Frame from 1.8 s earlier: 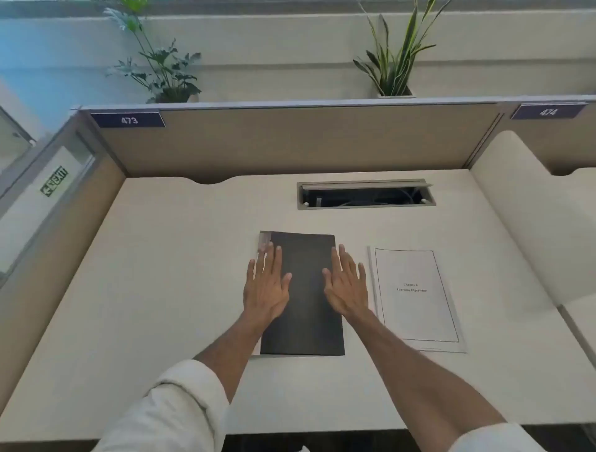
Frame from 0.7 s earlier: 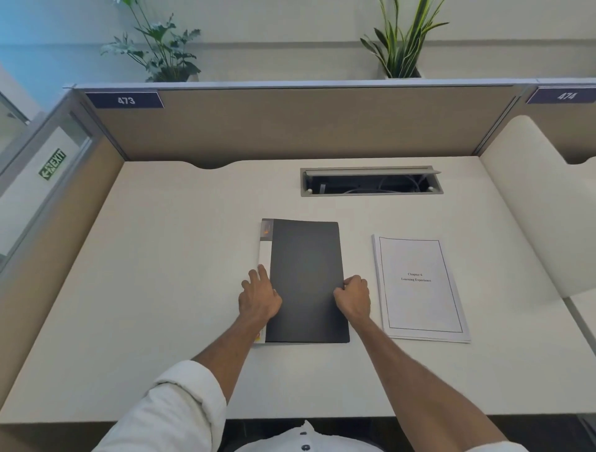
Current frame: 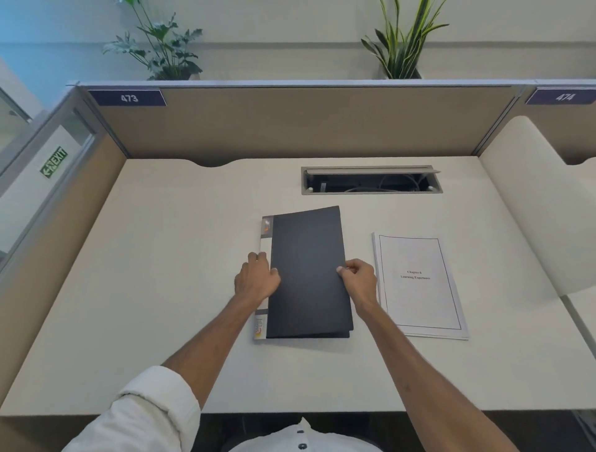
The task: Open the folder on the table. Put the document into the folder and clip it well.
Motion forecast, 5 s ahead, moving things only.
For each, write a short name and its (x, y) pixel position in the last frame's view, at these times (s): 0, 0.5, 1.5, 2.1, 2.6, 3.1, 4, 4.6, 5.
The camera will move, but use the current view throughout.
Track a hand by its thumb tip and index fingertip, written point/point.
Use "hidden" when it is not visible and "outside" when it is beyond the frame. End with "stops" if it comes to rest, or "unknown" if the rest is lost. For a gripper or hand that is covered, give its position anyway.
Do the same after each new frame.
dark grey clip folder: (304, 275) (291, 280) (252, 280) stops
left hand: (274, 269)/(263, 257) (293, 227)/(274, 218) (192, 276)/(173, 254) (206, 282)/(194, 261) (262, 278)/(254, 248) (265, 280)/(253, 254) (263, 264)/(268, 262) (261, 251)/(268, 241) (266, 253)/(264, 234)
right hand: (341, 269)/(341, 270) (296, 251)/(284, 248) (283, 296)/(287, 270) (282, 295)/(287, 269) (296, 277)/(303, 251) stops

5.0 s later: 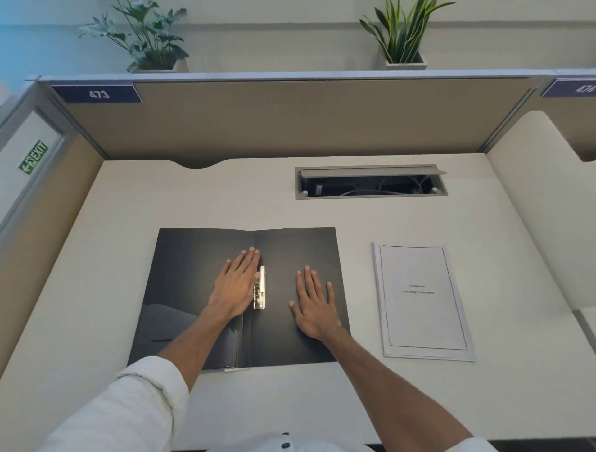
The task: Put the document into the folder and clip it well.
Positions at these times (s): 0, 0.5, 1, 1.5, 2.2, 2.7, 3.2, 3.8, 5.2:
white printed document: (421, 298) (421, 298) (421, 298) (424, 302) (427, 300) (430, 295) (369, 282) (308, 288) (299, 291)
left hand: (256, 270)/(255, 248) (332, 278)/(325, 253) (391, 293)/(379, 275) (396, 294)/(382, 288) (396, 295)/(382, 289) (386, 291)/(376, 291) (326, 289)/(321, 281) (243, 314)/(246, 305) (250, 318)/(257, 312)
right hand: (293, 297)/(301, 270) (371, 292)/(377, 263) (451, 301)/(458, 277) (465, 300)/(470, 295) (468, 304)/(466, 301) (471, 297)/(465, 292) (408, 288)/(404, 284) (342, 290)/(341, 282) (336, 286)/(340, 282)

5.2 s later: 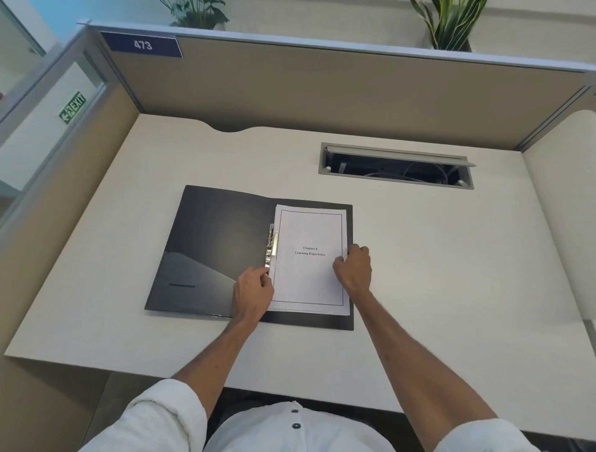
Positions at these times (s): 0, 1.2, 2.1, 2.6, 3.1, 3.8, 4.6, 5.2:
left hand: (261, 276)/(267, 273) (286, 318)/(286, 268) (285, 311)/(290, 263) (284, 311)/(289, 265) (286, 305)/(287, 264) (265, 279)/(267, 274) (266, 284)/(266, 279) (257, 264)/(256, 248)
right hand: (346, 259)/(350, 257) (327, 234)/(326, 218) (317, 219)/(308, 206) (313, 218)/(303, 204) (313, 216)/(305, 198) (347, 260)/(350, 254) (346, 262)/(349, 259) (316, 260)/(319, 234)

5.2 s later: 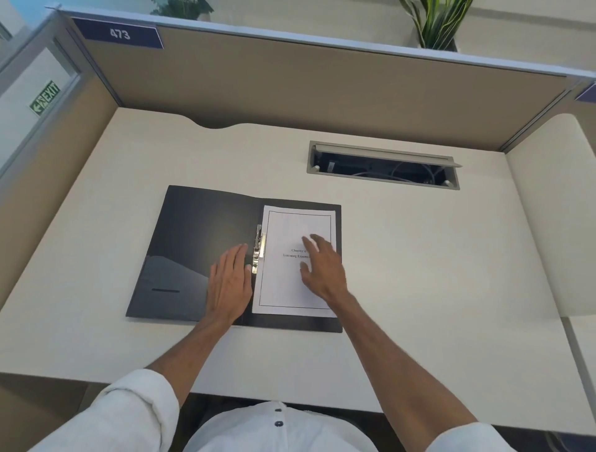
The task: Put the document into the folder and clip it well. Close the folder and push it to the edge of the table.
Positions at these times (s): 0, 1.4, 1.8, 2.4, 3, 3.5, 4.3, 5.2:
dark grey clip folder: (245, 257) (245, 257) (245, 257) (245, 257) (245, 257) (245, 257) (245, 261) (264, 264)
left hand: (244, 267)/(243, 251) (253, 231)/(255, 230) (255, 259)/(252, 256) (255, 264)/(242, 234) (255, 264)/(242, 236) (221, 258)/(214, 234) (134, 254)/(141, 248) (212, 211)/(236, 218)
right hand: (305, 262)/(308, 235) (290, 268)/(293, 240) (290, 268)/(292, 241) (291, 269)/(292, 241) (292, 268)/(293, 241) (279, 265)/(282, 235) (206, 278)/(199, 245) (262, 210)/(243, 225)

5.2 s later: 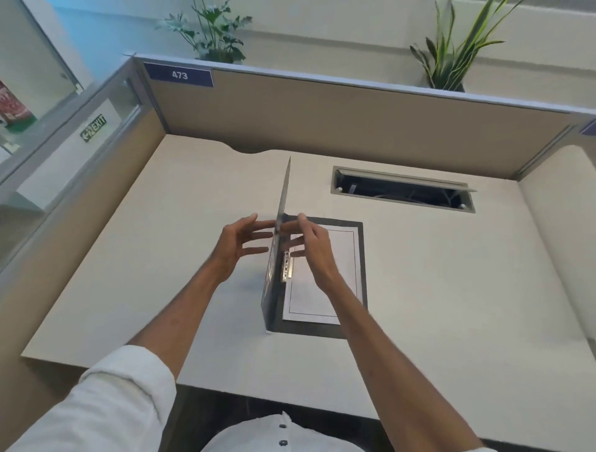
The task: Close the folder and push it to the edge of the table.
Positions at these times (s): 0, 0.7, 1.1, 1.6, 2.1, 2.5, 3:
dark grey clip folder: (298, 268) (331, 276) (329, 276) (317, 269) (289, 243) (289, 215) (293, 194)
left hand: (257, 217)/(275, 225) (322, 285)/(325, 264) (315, 289)/(318, 264) (302, 291)/(303, 261) (274, 263)/(274, 236) (270, 232)/(273, 209) (270, 207)/(278, 188)
right hand: (301, 216)/(282, 230) (376, 280)/(373, 273) (366, 289)/(366, 274) (328, 283)/(336, 258) (299, 254)/(307, 232) (295, 227)/(305, 208) (297, 204)/(307, 188)

